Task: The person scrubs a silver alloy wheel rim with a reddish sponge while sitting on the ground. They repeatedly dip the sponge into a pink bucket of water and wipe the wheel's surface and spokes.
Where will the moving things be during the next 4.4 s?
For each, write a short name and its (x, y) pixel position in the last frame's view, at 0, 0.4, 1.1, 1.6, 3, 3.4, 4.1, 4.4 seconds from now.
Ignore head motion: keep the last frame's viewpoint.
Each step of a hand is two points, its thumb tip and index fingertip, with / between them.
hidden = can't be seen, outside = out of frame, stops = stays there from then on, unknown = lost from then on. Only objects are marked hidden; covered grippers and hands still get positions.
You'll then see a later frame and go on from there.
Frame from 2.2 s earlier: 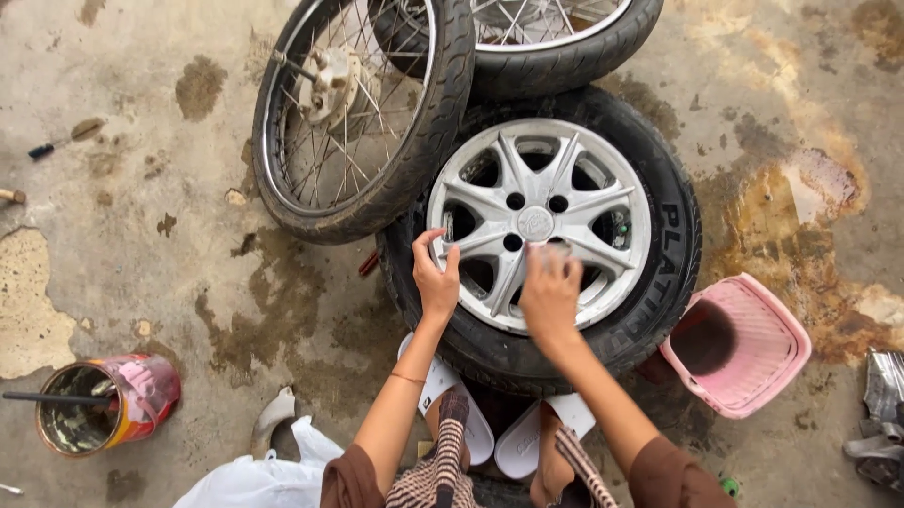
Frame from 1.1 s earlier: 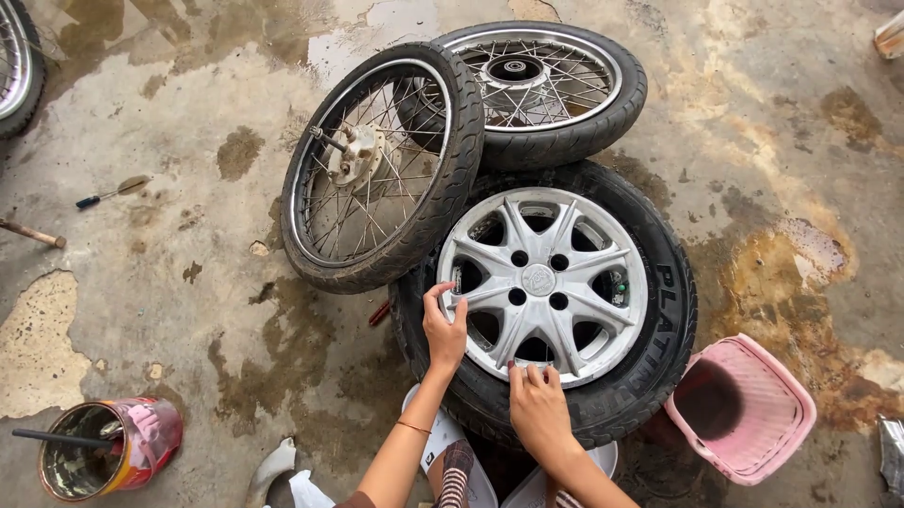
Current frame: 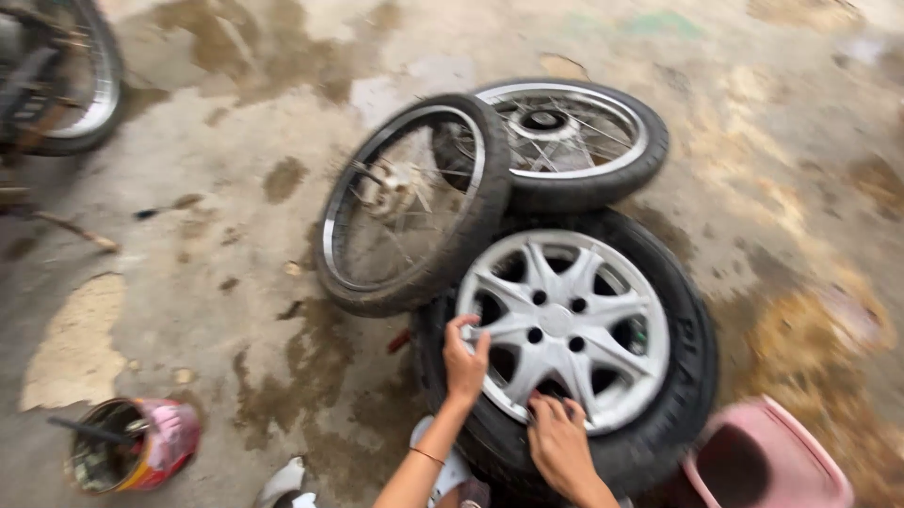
reddish scrubbing sponge: (548, 404) (546, 399) (547, 391) hidden (572, 399) (574, 400) (575, 367) (565, 333)
right hand: (532, 425)/(528, 404) (549, 409)/(538, 402) (534, 410)/(540, 407) (523, 431)/(555, 402) (536, 431)/(559, 392) (541, 427)/(556, 394) (549, 384)/(556, 363) (532, 354)/(547, 324)

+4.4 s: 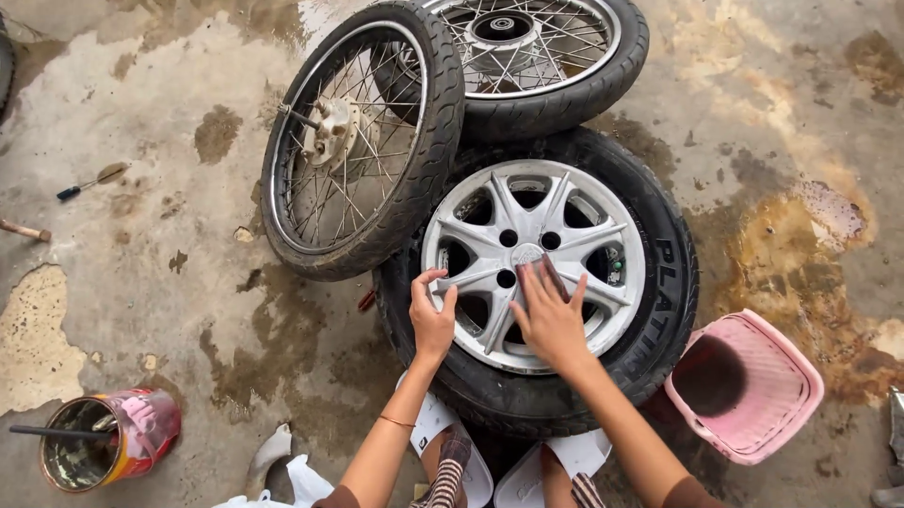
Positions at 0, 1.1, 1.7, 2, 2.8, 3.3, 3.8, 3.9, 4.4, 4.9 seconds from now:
reddish scrubbing sponge: (540, 278) (728, 390) (634, 310) (528, 281) (539, 206) (529, 282) (544, 200) (531, 240) (508, 184) (536, 261)
right hand: (506, 305)/(520, 271) (712, 360)/(721, 361) (615, 330)/(625, 294) (485, 310)/(513, 267) (503, 225)/(526, 190) (498, 304)/(519, 269) (510, 213)/(537, 188) (496, 257)/(521, 225) (485, 196)/(497, 173) (524, 275)/(527, 249)

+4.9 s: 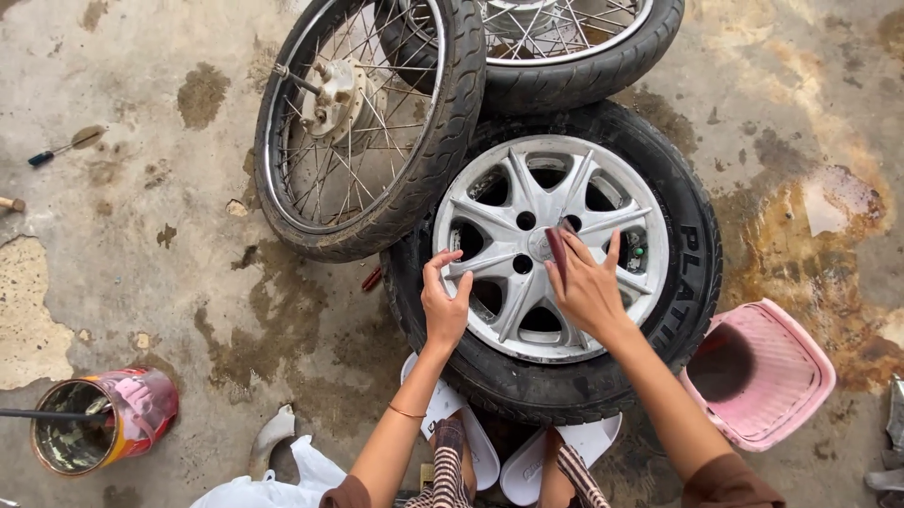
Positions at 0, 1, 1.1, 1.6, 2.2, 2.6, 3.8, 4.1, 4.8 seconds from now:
reddish scrubbing sponge: (559, 248) (544, 215) (534, 189) (606, 241) (695, 369) (642, 249) (560, 256) (611, 212) (569, 221)
right hand: (546, 264)/(549, 236) (537, 226)/(539, 219) (527, 197)/(529, 190) (592, 249)/(602, 241) (697, 371)/(702, 384) (641, 274)/(643, 268) (550, 273)/(555, 260) (594, 235)/(600, 221) (567, 234)/(575, 232)

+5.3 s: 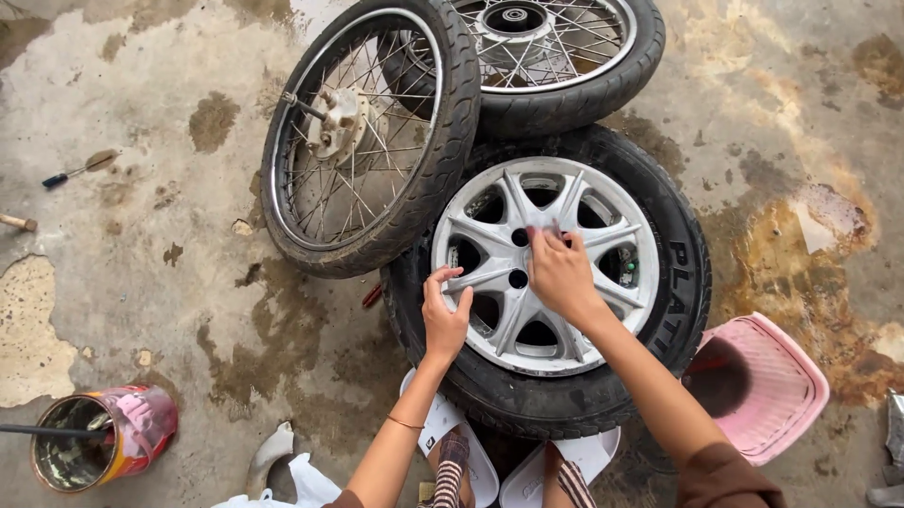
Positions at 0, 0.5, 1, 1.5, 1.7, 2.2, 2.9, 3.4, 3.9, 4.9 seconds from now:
reddish scrubbing sponge: (541, 236) (535, 214) (605, 316) (624, 347) (615, 351) (643, 312) (613, 231) (575, 227) (651, 216) (567, 280)
left hand: (468, 288)/(455, 274) (466, 289)/(454, 276) (547, 283)/(500, 223) (526, 298)/(508, 249) (525, 297)/(511, 250) (537, 301)/(511, 247) (508, 320)/(474, 262) (510, 320)/(479, 269) (504, 317)/(479, 267) (504, 314)/(476, 267)
right hand: (533, 258)/(534, 241) (533, 239)/(531, 220) (613, 332)/(601, 319) (626, 365)/(623, 347) (602, 375)/(602, 348) (646, 325)/(639, 315) (600, 250)/(612, 237) (568, 242)/(574, 221) (643, 228)/(673, 215) (542, 298)/(562, 260)

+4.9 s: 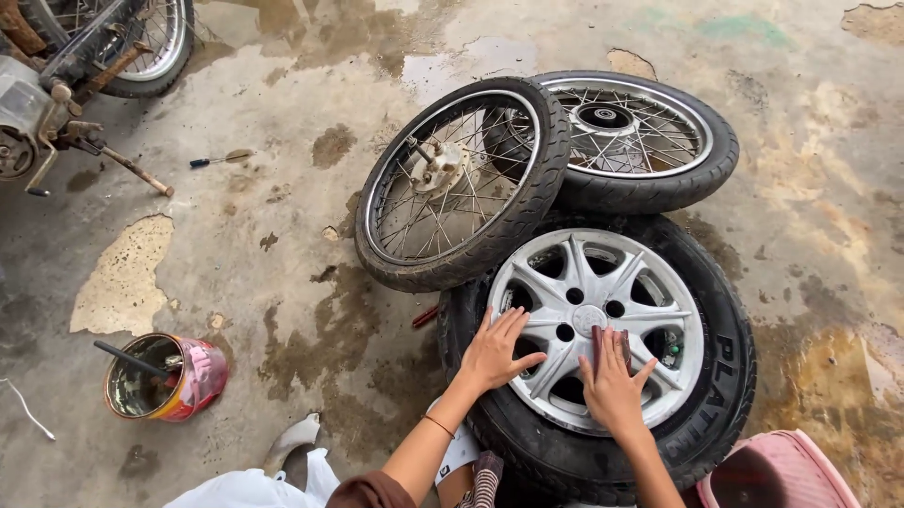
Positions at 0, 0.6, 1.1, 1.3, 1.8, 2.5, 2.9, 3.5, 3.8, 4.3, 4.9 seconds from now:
reddish scrubbing sponge: (609, 347) (662, 294) (626, 289) (600, 307) (754, 487) (767, 410) (591, 347) (621, 334) (606, 339) (629, 313) (642, 274)
left hand: (545, 358)/(527, 312) (549, 361)/(529, 316) (549, 357)/(529, 316) (549, 360)/(529, 317) (544, 345)/(529, 303) (542, 324)/(511, 288) (542, 333)/(544, 293) (538, 330)/(541, 281) (540, 346)/(528, 303) stops
right hand: (582, 358)/(607, 328) (650, 300)/(657, 288) (615, 312)/(633, 286) (595, 320)/(603, 295) (758, 492)/(770, 486) (749, 417)/(762, 417) (556, 363)/(578, 330) (587, 340)/(624, 313) (569, 354)/(603, 320) (596, 317)/(631, 294) (615, 273)/(644, 259)

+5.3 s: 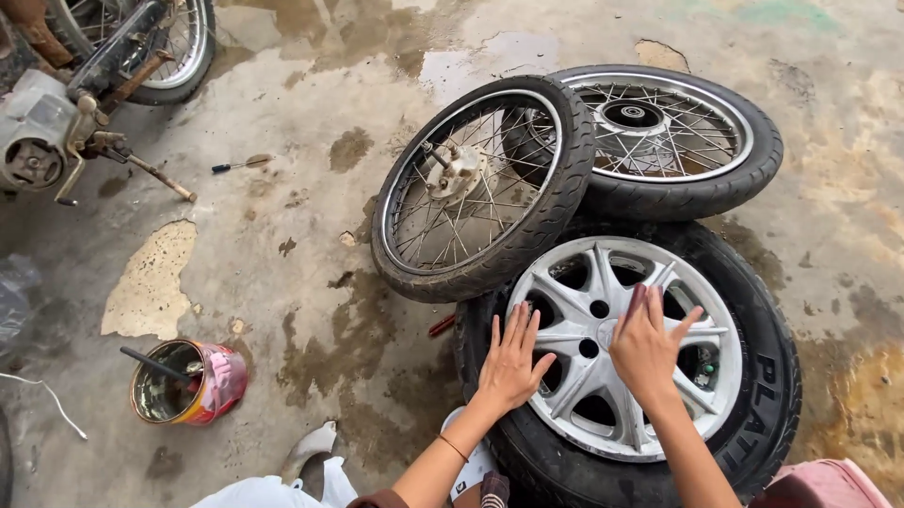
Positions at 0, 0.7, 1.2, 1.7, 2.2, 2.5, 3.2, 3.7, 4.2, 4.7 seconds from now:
reddish scrubbing sponge: (638, 305) (630, 296) (609, 302) (622, 315) (587, 265) (599, 315) (593, 334) (580, 330) (594, 298) (840, 507)
right hand: (622, 315)/(640, 285) (596, 296)/(638, 283) (584, 308)/(600, 283) (613, 324)/(616, 308) (553, 276)/(583, 248) (589, 322)/(592, 305) (584, 344)/(582, 326) (569, 339)/(567, 315) (586, 308)/(586, 282) (847, 506)/outside

